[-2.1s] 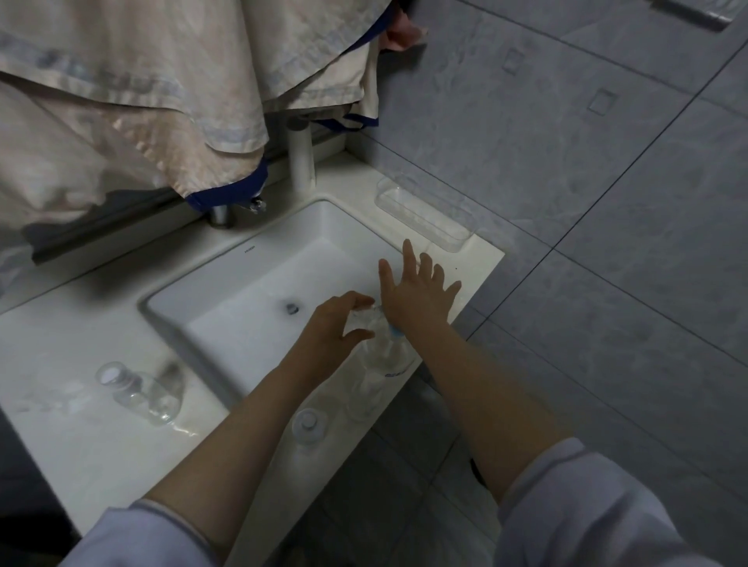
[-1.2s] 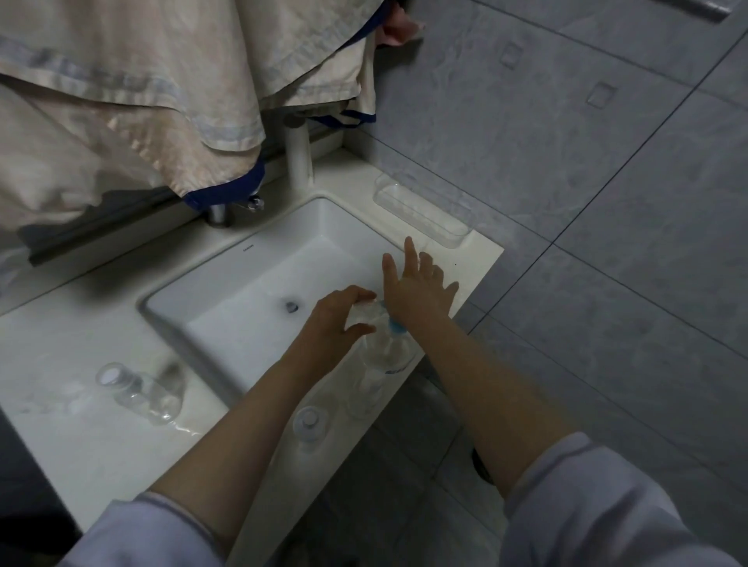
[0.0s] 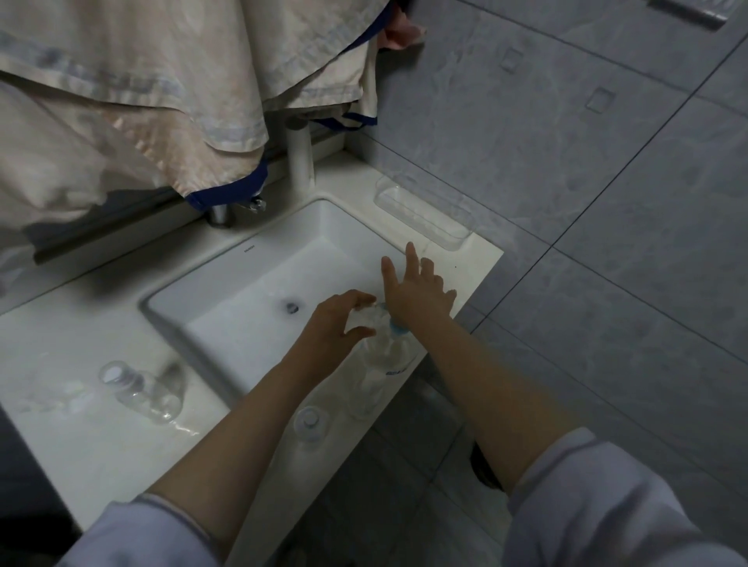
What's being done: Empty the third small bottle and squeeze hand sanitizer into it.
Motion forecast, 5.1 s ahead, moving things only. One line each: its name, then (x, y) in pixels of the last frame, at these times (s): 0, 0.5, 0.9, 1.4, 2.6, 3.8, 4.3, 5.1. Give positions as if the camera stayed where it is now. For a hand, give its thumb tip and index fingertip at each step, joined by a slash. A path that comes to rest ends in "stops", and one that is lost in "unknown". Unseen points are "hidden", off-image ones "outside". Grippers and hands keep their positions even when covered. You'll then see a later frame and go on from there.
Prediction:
small clear plastic bottle: (362, 318) (362, 318) (342, 316) (337, 356) (361, 319) stops
left hand: (384, 317)/(370, 296) (377, 320)/(370, 293) (359, 316)/(351, 287) (354, 361)/(345, 328) (375, 320)/(363, 289) (377, 323)/(371, 291) stops
right hand: (386, 260)/(412, 243) (386, 260)/(411, 246) (390, 253)/(406, 251) (389, 258)/(397, 264) (381, 277)/(396, 266) (397, 262)/(417, 247) stops

